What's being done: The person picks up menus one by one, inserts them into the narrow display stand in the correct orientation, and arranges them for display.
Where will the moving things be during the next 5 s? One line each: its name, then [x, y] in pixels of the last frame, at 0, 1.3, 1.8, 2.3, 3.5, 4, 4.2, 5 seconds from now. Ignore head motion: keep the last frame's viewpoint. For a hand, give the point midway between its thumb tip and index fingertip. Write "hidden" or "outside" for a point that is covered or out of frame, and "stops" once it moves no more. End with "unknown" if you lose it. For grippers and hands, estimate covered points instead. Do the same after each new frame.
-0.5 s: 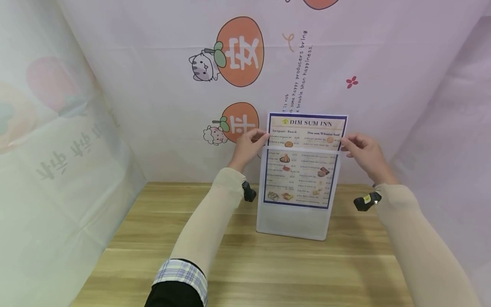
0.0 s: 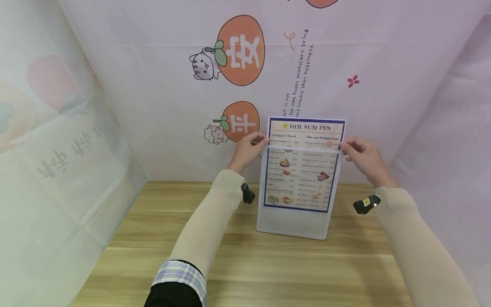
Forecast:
blue-bordered dim sum menu sheet: [302, 166] [301, 170] [302, 170] [302, 170] [300, 179] stops

